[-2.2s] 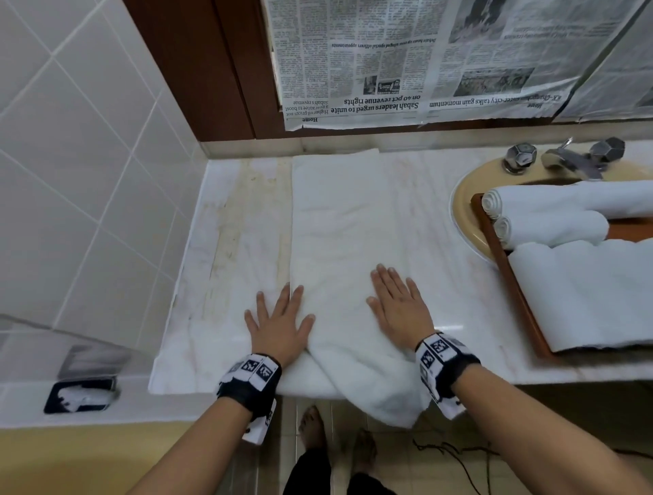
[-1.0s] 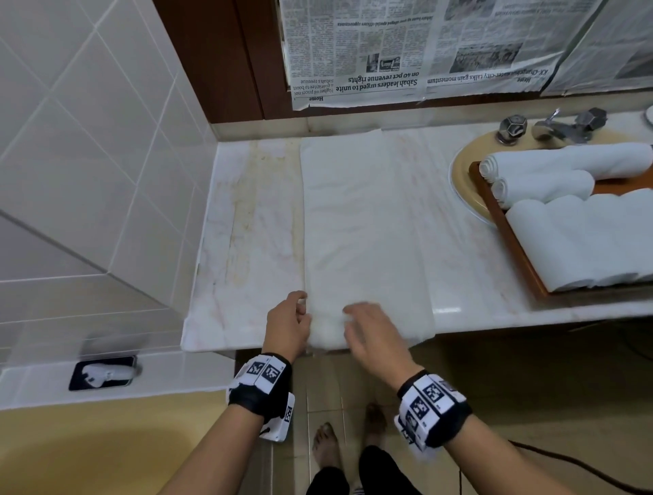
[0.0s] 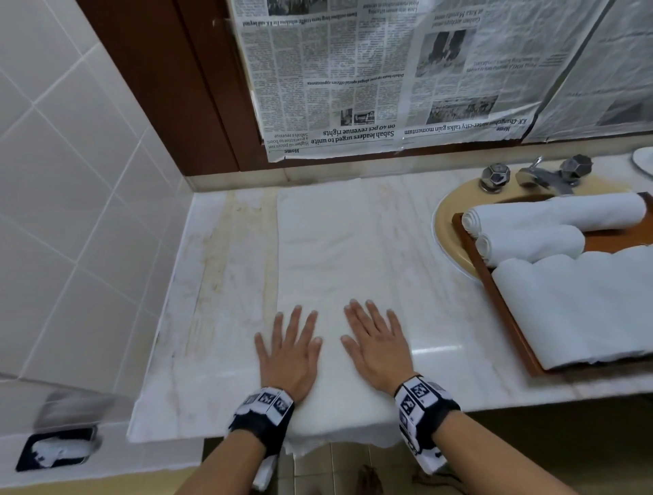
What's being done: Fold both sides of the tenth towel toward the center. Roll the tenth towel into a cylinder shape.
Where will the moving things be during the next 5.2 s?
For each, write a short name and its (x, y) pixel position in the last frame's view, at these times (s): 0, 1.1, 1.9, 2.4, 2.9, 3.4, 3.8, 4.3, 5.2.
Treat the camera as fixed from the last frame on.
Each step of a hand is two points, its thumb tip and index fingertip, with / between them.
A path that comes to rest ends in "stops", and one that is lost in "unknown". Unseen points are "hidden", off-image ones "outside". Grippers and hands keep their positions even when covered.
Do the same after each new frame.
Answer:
off-white towel: (335, 301) (328, 285) (338, 286) (338, 295) (336, 271) (334, 276) (332, 278) (336, 282) (336, 274)
left hand: (314, 337)/(310, 310) (314, 266)/(313, 246) (316, 246)/(308, 228) (329, 289)/(320, 267) (327, 272)/(318, 257) (311, 299)/(305, 276) (298, 333)/(292, 307) (323, 400)/(324, 386) (327, 388)/(315, 373)
right hand: (348, 337)/(351, 308) (342, 261)/(345, 242) (345, 243)/(346, 224) (354, 288)/(354, 264) (343, 283)/(344, 262) (363, 294)/(367, 270) (365, 332)/(364, 309) (388, 390)/(384, 379) (391, 366)/(391, 364)

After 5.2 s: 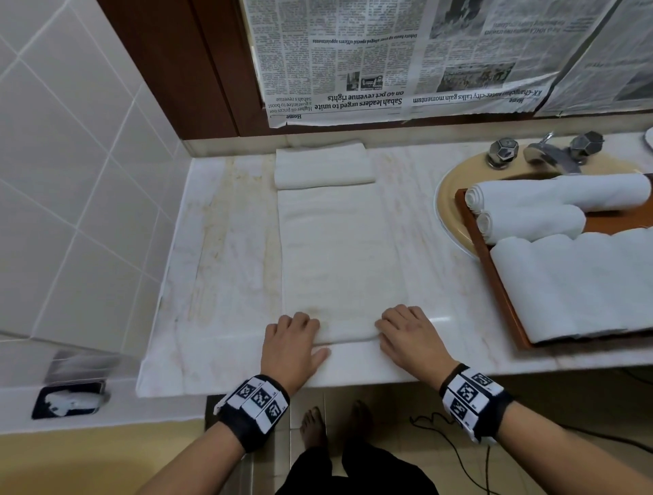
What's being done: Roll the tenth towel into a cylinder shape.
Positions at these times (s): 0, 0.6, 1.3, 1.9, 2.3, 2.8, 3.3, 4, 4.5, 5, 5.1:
off-white towel: (337, 247) (336, 243) (335, 236) (337, 246) (339, 246) (343, 250) (340, 253) (334, 262) stops
left hand: (324, 354)/(313, 340) (305, 326)/(309, 318) (298, 299)/(301, 287) (307, 310)/(306, 302) (299, 311)/(307, 295) (311, 302)/(310, 292) (304, 297)/(306, 292) (309, 288)/(307, 281) (330, 305)/(316, 288) (329, 283)/(319, 287) (323, 275)/(313, 279)
right hand: (386, 336)/(386, 334) (391, 320)/(385, 312) (394, 303)/(387, 293) (391, 300)/(382, 292) (389, 321)/(387, 303) (390, 293)/(383, 281) (382, 318)/(385, 300) (380, 298)/(369, 288) (367, 285)/(367, 275) (359, 309)/(353, 286) (357, 302)/(351, 286)

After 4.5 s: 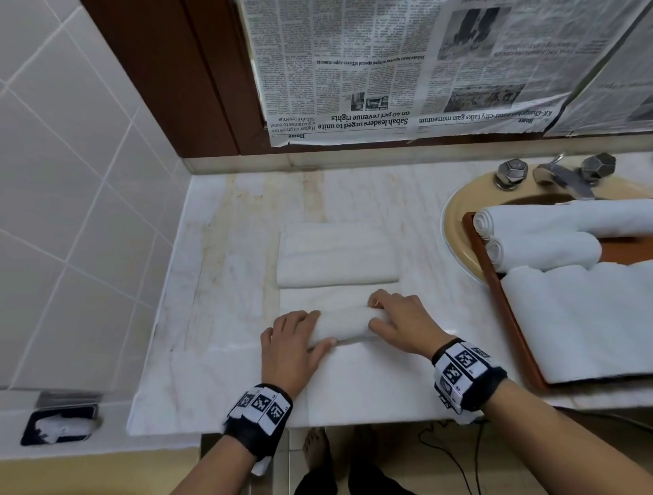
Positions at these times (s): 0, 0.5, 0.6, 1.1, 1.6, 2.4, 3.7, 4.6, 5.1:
off-white towel: (340, 294) (340, 293) (339, 293) (340, 289) (340, 269) (337, 269) (347, 283) (346, 289) (352, 300)
left hand: (333, 338)/(317, 317) (332, 314)/(321, 315) (325, 305)/(315, 306) (325, 259)/(325, 242) (316, 210)/(310, 196) (333, 292)/(330, 278) (341, 315)/(338, 304) (342, 313)/(334, 303) (347, 319)/(337, 309)
right hand: (371, 316)/(371, 304) (363, 342)/(357, 316) (361, 334)/(354, 315) (358, 329)/(355, 316) (355, 326)/(351, 310) (353, 316)/(348, 303) (354, 325)/(358, 307) (366, 309)/(370, 304) (364, 329)/(364, 303)

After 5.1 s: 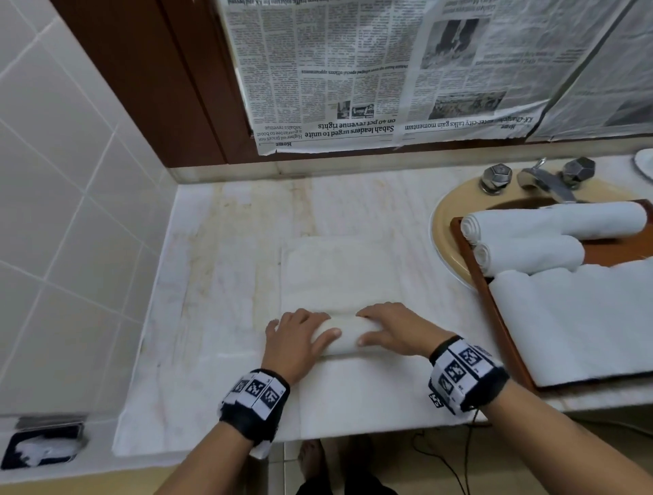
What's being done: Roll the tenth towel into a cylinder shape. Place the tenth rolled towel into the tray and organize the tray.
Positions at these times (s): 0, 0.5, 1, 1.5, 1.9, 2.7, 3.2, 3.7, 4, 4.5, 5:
off-white towel: (342, 308) (346, 307) (345, 304) (346, 312) (348, 324) (350, 316) (357, 334) (384, 375) (392, 388) (510, 333) outside
left hand: (337, 329)/(328, 318) (340, 332)/(329, 312) (339, 331)/(328, 303) (337, 311)/(333, 306) (346, 311)/(335, 314) (350, 323)/(336, 298) (352, 325)/(334, 317) (373, 379)/(348, 375) (378, 390)/(357, 379) (496, 340)/(469, 313) outside/(632, 226)
right hand: (355, 338)/(354, 311) (347, 332)/(352, 310) (354, 328)/(361, 303) (359, 332)/(364, 306) (363, 343)/(367, 312) (355, 324)/(360, 298) (377, 328)/(387, 313) (413, 386)/(416, 359) (429, 401)/(433, 375) (576, 347)/(574, 317) outside

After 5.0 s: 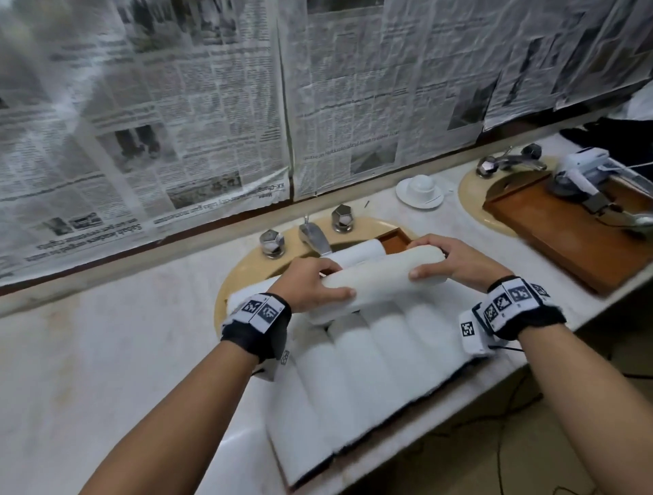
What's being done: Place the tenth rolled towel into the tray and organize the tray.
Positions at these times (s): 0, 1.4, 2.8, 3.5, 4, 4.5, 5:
off-white towel: (375, 282) (377, 279) (378, 273) (378, 273) (378, 273) (336, 300) (292, 323)
wooden tray of rolled white towels: (352, 342) (352, 342) (352, 342) (352, 331) (349, 335) (316, 378) (274, 415)
left hand: (355, 293)/(342, 277) (353, 273)/(355, 271) (273, 399)/(260, 385) (255, 390)/(248, 376) (256, 394)/(253, 384) (218, 491)/(170, 418) outside/(107, 475)
right hand: (412, 277)/(408, 254) (398, 254)/(406, 245) (477, 359)/(499, 342) (352, 446)/(402, 415) (329, 462)/(386, 427) outside/(368, 471) outside

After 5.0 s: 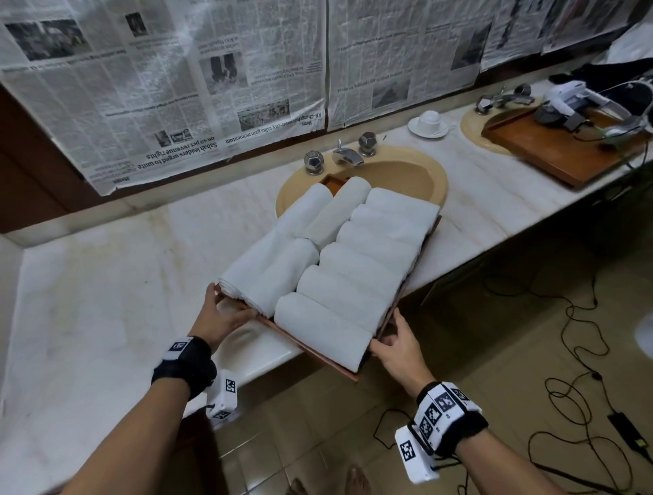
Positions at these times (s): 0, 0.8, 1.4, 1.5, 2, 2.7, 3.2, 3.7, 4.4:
off-white towel: (338, 211) (233, 237) (179, 254) (171, 257) (148, 262) (85, 275) (79, 275) (38, 274) (29, 267)
wooden tray of rolled white towels: (333, 265) (245, 296) (201, 303) (196, 306) (175, 309) (128, 314) (121, 313) (86, 308) (74, 304)
left hand: (260, 313)/(232, 285) (178, 376)/(129, 362) (142, 407)/(89, 402) (137, 413)/(82, 410) (123, 416)/(65, 419) (87, 433)/(31, 448) (107, 423)/(17, 451) (85, 410)/outside (143, 366)/(58, 410)
right hand: (363, 340)/(391, 307) (302, 352)/(313, 310) (263, 349)/(272, 303) (259, 348)/(268, 305) (244, 342)/(248, 307) (205, 342)/(204, 311) (202, 378)/(213, 317) (179, 359)/(185, 304) (165, 358)/(178, 302)

